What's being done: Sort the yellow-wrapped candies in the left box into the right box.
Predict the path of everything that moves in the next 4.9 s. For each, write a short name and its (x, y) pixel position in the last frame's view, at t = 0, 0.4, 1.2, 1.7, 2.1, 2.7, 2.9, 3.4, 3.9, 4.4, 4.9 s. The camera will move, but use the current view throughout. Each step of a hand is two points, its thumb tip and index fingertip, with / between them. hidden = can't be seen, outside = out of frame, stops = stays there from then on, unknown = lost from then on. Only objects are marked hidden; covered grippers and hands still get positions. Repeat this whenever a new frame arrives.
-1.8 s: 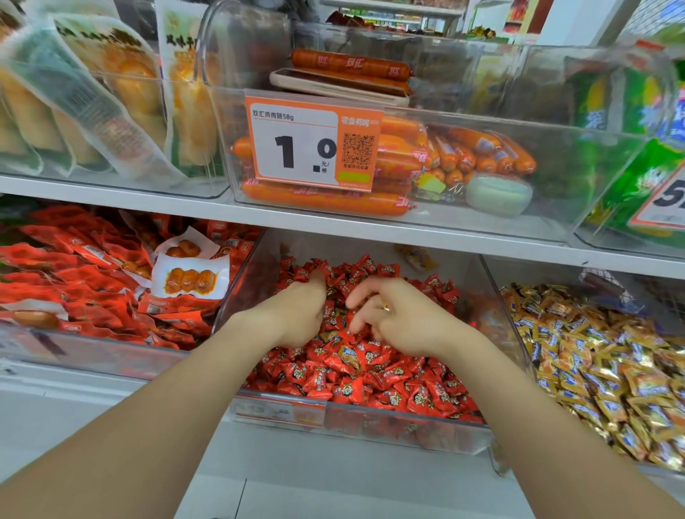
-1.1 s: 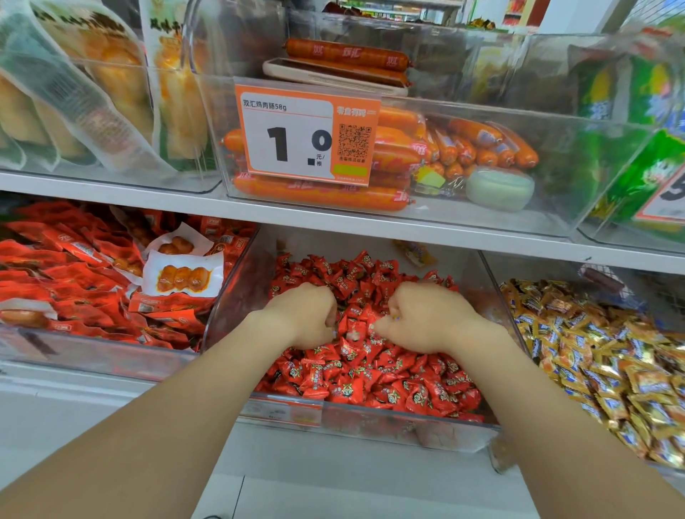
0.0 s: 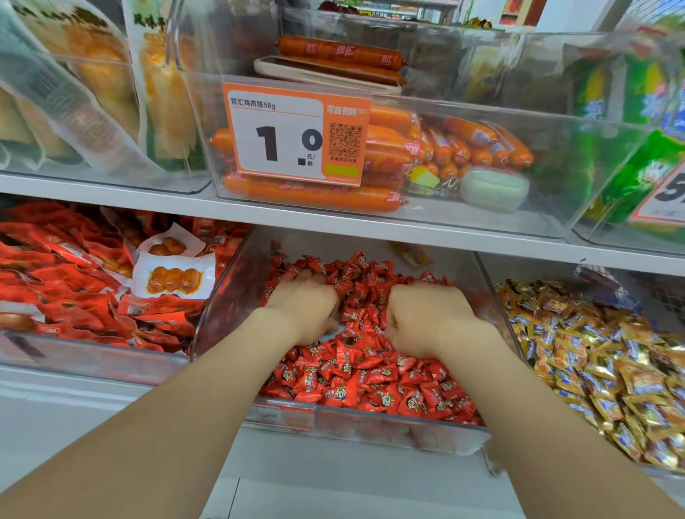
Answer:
bunch of yellow-wrapped candies: hidden hidden hidden hidden hidden hidden hidden (384, 305) (395, 295) (391, 316) (397, 300)
left hand: (340, 324)/(329, 319) (331, 266)/(323, 297) (315, 324)/(295, 319) (316, 290)/(290, 315) (296, 290)/(303, 289) (298, 298)/(302, 283) (314, 283)/(307, 276) (316, 327)/(301, 324) (310, 295)/(298, 299) (310, 301)/(297, 309) (315, 318)/(312, 299)
right hand: (397, 325)/(411, 327) (340, 332)/(338, 326) (363, 321)/(352, 324) (358, 350)/(347, 359) (353, 284)/(349, 284) (338, 306)/(339, 288) (334, 311)/(338, 294) (371, 331)/(368, 306) (367, 302)/(368, 303) (355, 327)/(372, 345) (351, 348)/(360, 348)

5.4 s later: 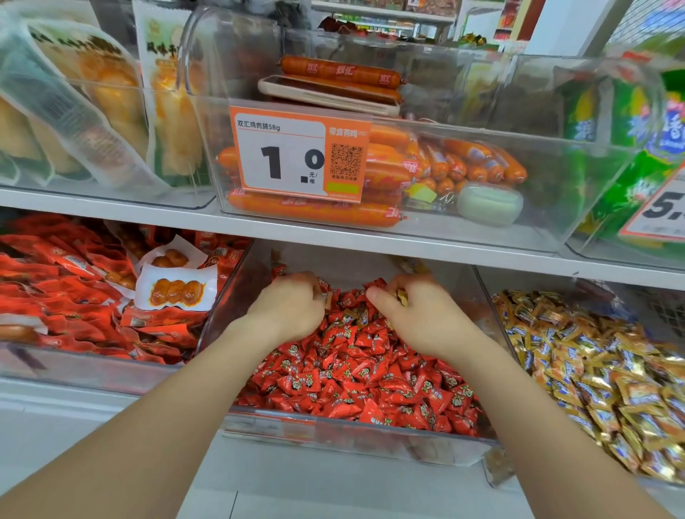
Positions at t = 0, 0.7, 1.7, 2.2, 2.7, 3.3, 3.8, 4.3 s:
bunch of yellow-wrapped candies: (402, 296) (630, 327) hidden hidden hidden hidden hidden hidden
bunch of yellow-wrapped candies: (322, 295) (536, 356) hidden hidden hidden hidden hidden hidden
bunch of yellow-wrapped candies: hidden hidden hidden hidden hidden (381, 339) (406, 358) hidden
left hand: (317, 294)/(317, 299) (575, 356)/(571, 366) (348, 312)/(336, 319) (309, 326)/(324, 286) (316, 326)/(319, 320) (335, 347)/(340, 331) (333, 312)/(335, 319) (339, 316)/(346, 308)
right hand: (372, 286)/(382, 304) (602, 313)/(598, 315) (462, 334)/(431, 329) (359, 321)/(346, 308) (355, 327)/(345, 324) (382, 327)/(369, 320) (380, 325)/(395, 353) (386, 304)/(375, 312)

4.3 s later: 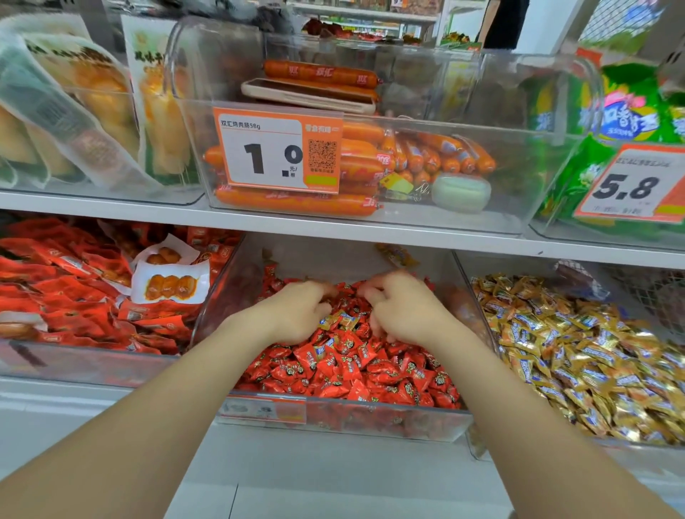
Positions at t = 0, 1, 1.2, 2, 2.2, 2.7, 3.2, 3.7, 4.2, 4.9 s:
bunch of yellow-wrapped candies: (310, 321) (317, 326) (305, 307) (310, 309) (311, 309) (302, 322) (305, 324) (309, 326) (312, 297) hidden
bunch of yellow-wrapped candies: hidden hidden (371, 328) (349, 322) hidden hidden hidden hidden (393, 298) hidden
left hand: (328, 306)/(335, 299) (331, 351)/(324, 349) (322, 321)/(312, 332) (298, 322)/(307, 317) (315, 310)/(303, 318) (301, 304)/(292, 306) (295, 318)/(277, 327) (313, 332)/(321, 329) (322, 293)/(312, 314) (560, 352)/(559, 312)
right hand: (372, 292)/(363, 301) (362, 311)/(345, 326) (352, 332)/(358, 360) (349, 324)/(361, 329) (352, 279)/(374, 302) (341, 290)/(330, 283) (322, 302)/(320, 287) (320, 295)/(330, 303) (364, 293)/(375, 310) (640, 328)/(612, 315)

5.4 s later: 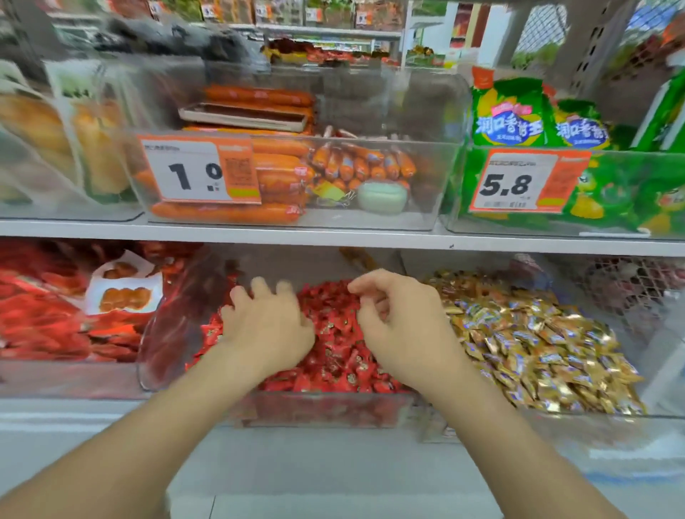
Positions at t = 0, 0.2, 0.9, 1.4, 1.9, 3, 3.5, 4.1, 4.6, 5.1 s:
left hand: (304, 314)/(280, 300) (266, 330)/(230, 309) (269, 310)/(262, 305) (238, 324)/(253, 296) (258, 288)/(260, 283) (344, 349)/(336, 315) (293, 369)/(248, 304) (264, 367)/(259, 289) (320, 303)/(330, 302) (307, 349)/(305, 330)
right hand: (366, 303)/(347, 293) (319, 321)/(338, 304) (316, 315)/(319, 304) (305, 300)/(312, 304) (313, 287)/(303, 285) (393, 310)/(380, 305) (341, 325)/(353, 305) (258, 306)/(257, 285) (349, 320)/(353, 306) (344, 338)/(332, 329)

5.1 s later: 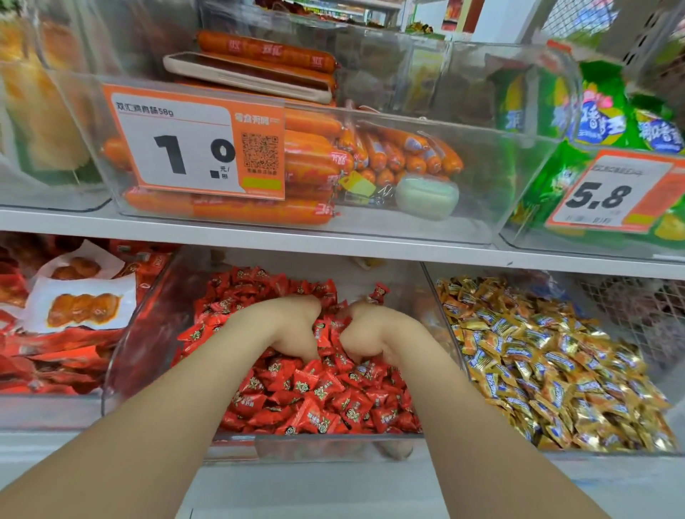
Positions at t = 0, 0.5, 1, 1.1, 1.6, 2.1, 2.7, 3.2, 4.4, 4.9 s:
yellow-wrapped candy: hidden (236, 338) (233, 339) (236, 336) (246, 337) (254, 338) (296, 309) (515, 373) hidden hidden
yellow-wrapped candy: hidden hidden (336, 368) (343, 367) hidden hidden (416, 312) (527, 349) hidden hidden
left hand: (312, 364)/(309, 339) (246, 401)/(282, 328) (257, 359)/(268, 349) (261, 353)/(275, 341) (285, 332)/(320, 337) (251, 348)/(274, 346) (306, 303)/(280, 330) (541, 384)/(517, 392) (340, 423)/(318, 351) (340, 429)/(313, 353)
right hand: (357, 352)/(339, 339) (341, 346)/(289, 335) (348, 341)/(316, 349) (352, 337)/(318, 356) (341, 335)/(345, 332) (346, 342)/(339, 322) (376, 301)/(367, 316) (565, 377)/(513, 322) (357, 331)/(358, 304) (360, 298)/(355, 295)

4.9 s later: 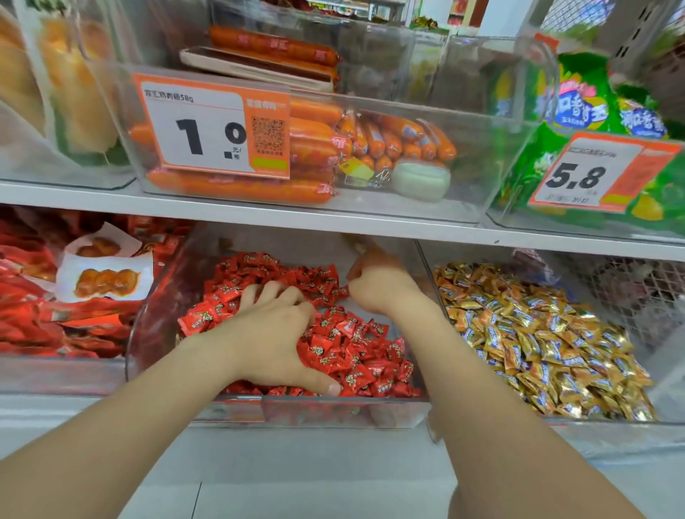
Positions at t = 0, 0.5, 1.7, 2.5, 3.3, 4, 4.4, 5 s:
left hand: (340, 394)/(315, 330) (381, 402)/(385, 358) (258, 397)/(254, 313) (270, 348)/(277, 305) (275, 344)/(266, 321) (266, 375)/(283, 339) (290, 373)/(289, 343) (276, 336)/(268, 310)
right hand: (360, 281)/(356, 279) (505, 304)/(495, 294) (338, 322)/(326, 284) (342, 343)/(347, 309) (353, 384)/(339, 333) (333, 372)/(331, 335) (315, 366)/(302, 328) (358, 303)/(337, 303)

